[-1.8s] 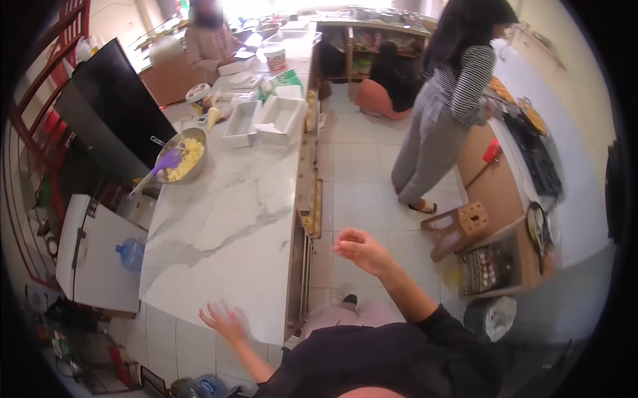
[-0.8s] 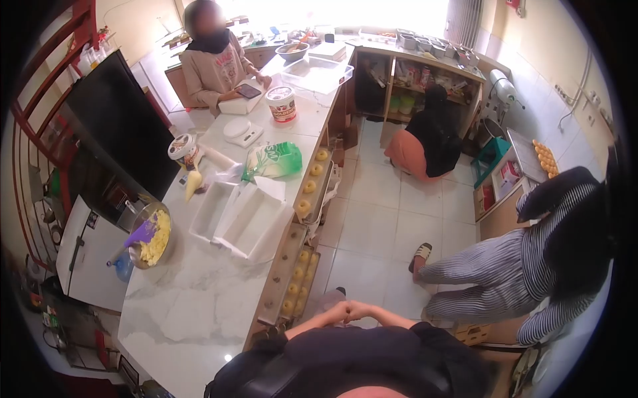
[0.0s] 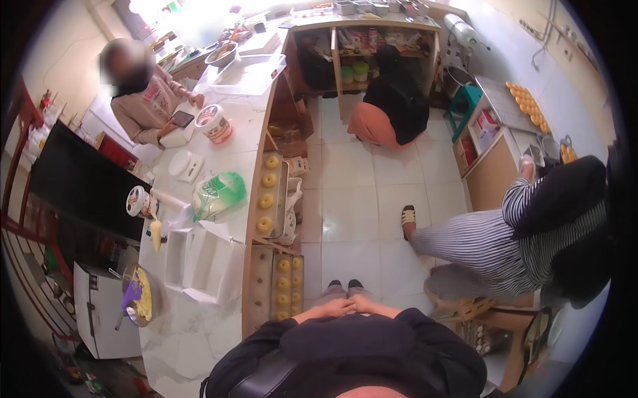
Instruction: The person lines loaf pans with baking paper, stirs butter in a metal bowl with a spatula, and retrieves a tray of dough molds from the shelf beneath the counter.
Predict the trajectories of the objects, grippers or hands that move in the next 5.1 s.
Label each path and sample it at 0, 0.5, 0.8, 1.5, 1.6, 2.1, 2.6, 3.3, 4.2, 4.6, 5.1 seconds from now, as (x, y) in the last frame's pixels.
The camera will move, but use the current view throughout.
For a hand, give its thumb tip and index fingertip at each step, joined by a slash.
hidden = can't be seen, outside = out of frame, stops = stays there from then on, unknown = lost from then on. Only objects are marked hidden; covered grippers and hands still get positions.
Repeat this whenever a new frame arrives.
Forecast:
green and white plastic bag: (218, 194) (218, 194) (218, 194) (218, 194) (218, 194) (218, 194) (212, 183) (198, 162) (215, 156) (219, 157) (238, 154)
left hand: (353, 307)/(351, 306) (332, 303)/(326, 303) (301, 305)/(301, 309) (302, 290)/(302, 290) (315, 280)/(315, 280) (306, 234)/(306, 235) (234, 190)/(226, 202) (201, 174)/(190, 181) (214, 167)/(207, 167) (210, 173)/(212, 172) (221, 160)/(225, 163)
right hand: (345, 306)/(346, 305) (350, 292)/(358, 292) (370, 285)/(379, 287) (377, 260)/(379, 261) (372, 245)/(372, 247) (235, 171)/(239, 165) (217, 169)/(225, 174) (200, 149)/(209, 156) (214, 148)/(221, 155) (224, 147)/(228, 144) (237, 141)/(235, 138)

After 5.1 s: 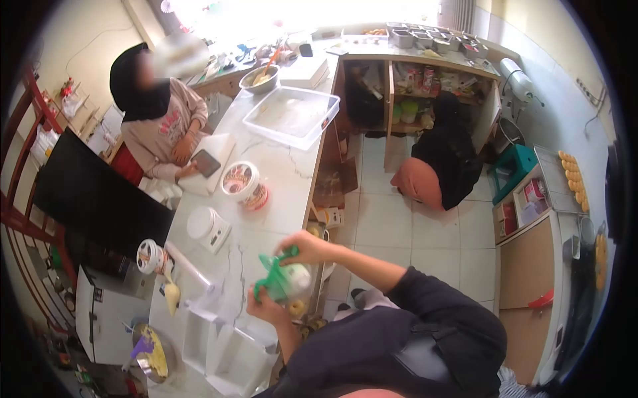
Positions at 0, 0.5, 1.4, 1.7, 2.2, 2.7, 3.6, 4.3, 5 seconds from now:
green and white plastic bag: (283, 279) (370, 256) (397, 177) (402, 133) (416, 149) (439, 151) (419, 184) (433, 166) (430, 162)
left hand: (260, 284)/(265, 286) (360, 255)/(359, 253) (391, 158)/(393, 161) (400, 120)/(400, 122) (416, 130)/(415, 139) (429, 139)/(431, 147) (410, 166)/(417, 174) (442, 162)/(433, 166) (436, 157)/(431, 163)
right hand: (284, 265)/(279, 256) (388, 249)/(386, 237) (401, 172)/(403, 174) (404, 133)/(405, 135) (416, 150)/(420, 152) (444, 140)/(446, 139) (417, 168)/(417, 178) (432, 149)/(429, 146) (427, 145)/(423, 144)

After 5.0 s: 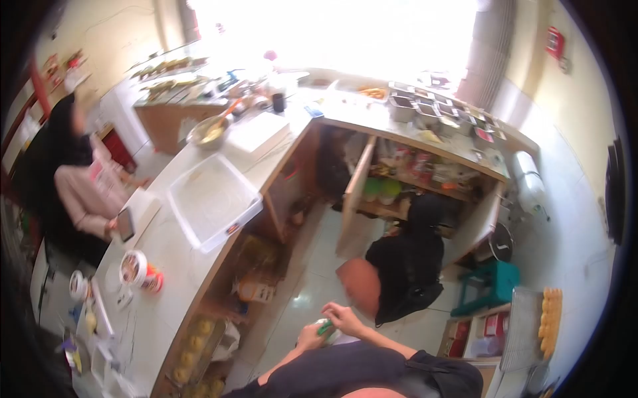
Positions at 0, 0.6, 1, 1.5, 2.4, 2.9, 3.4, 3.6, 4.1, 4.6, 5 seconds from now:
green and white plastic bag: (326, 328) (314, 330) (312, 335) (321, 333) (370, 260) (381, 199) (389, 206) (387, 206) (392, 200) stops
left hand: (333, 328)/(329, 328) (314, 320)/(310, 324) (306, 315)/(307, 315) (328, 326)/(332, 318) (334, 207)/(327, 196) (356, 181)/(355, 168) (355, 182)/(356, 174) (353, 180)/(354, 174) (350, 179)/(351, 174) (350, 186)/(351, 180) (354, 185)/(347, 185)
right hand: (324, 315)/(322, 310) (319, 333)/(318, 327) (313, 330)/(316, 332) (314, 334)/(327, 334) (377, 253)/(370, 261) (385, 195)/(382, 202) (387, 200)/(386, 206) (388, 202)/(389, 208) (394, 197)/(395, 201) (395, 198)/(398, 197) (380, 204)/(389, 204)

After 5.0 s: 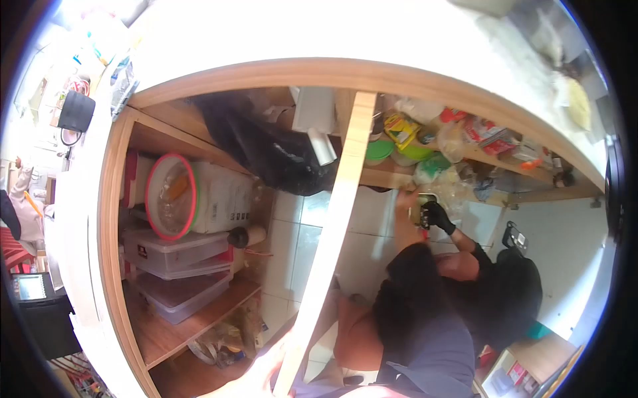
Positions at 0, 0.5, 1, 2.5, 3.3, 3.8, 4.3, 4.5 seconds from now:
left hand: outside/(289, 335) outside/(275, 378) outside unknown
right hand: (401, 187)/(418, 184) (359, 365)/(356, 360) outside outside outside outside outside outside

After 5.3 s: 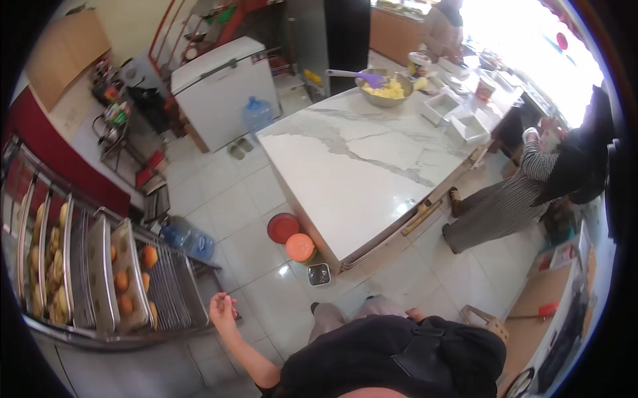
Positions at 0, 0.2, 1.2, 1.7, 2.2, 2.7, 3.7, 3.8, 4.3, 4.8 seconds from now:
large metal baking tray with dough molds: (382, 242) (382, 242) (382, 242) (382, 242) (382, 242) (382, 242) (385, 240) (388, 242) (396, 257) (396, 268)
left hand: (227, 296)/(224, 294) (231, 268)/(226, 264) (154, 275)/(153, 274) (202, 249)/(207, 246) (236, 186)/(239, 182) (352, 204)/(337, 194) (337, 207)/(331, 197) (342, 207)/(336, 200) (266, 263)/(269, 266) (338, 270)/(342, 277)
right hand: (399, 312)/(402, 309) (402, 327)/(403, 327) (165, 271)/(170, 270) (311, 242)/(308, 253) (397, 267)/(397, 262) (416, 273)/(419, 271) (384, 254)/(388, 251) (388, 258)/(391, 256) (407, 287)/(404, 289) (423, 298)/(418, 301)

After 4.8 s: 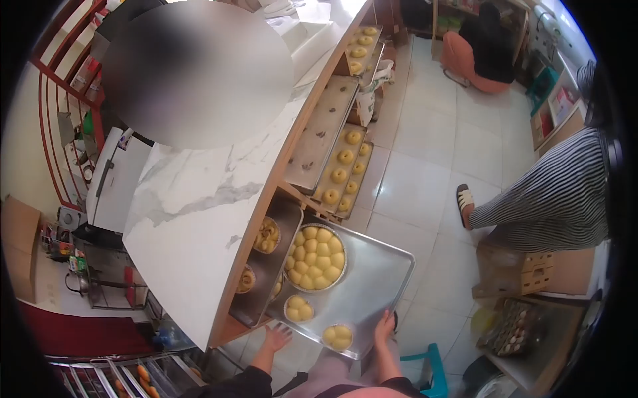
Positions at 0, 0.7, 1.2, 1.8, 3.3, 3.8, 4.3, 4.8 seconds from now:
large metal baking tray with dough molds: (334, 286) (374, 300) (446, 328) (380, 317) (184, 227) (197, 243) stops
small paper mold with three dough balls: hidden (315, 251) (430, 297) (190, 314) (89, 183) (124, 177) (134, 180) (129, 180)
left hand: (265, 322)/(280, 322) (315, 343)/(323, 341) (367, 381)/(385, 379) (283, 392)/(305, 382) (181, 330)/(178, 324) (185, 343)/(177, 338) (216, 387)/(223, 382) outside
right hand: (388, 310)/(386, 313) (450, 328)/(446, 337) (505, 391)/(512, 385) (513, 377)/(511, 370) (138, 204)/(143, 209) (139, 171)/(143, 172) (151, 173)/(153, 173) (140, 161)/(144, 168)

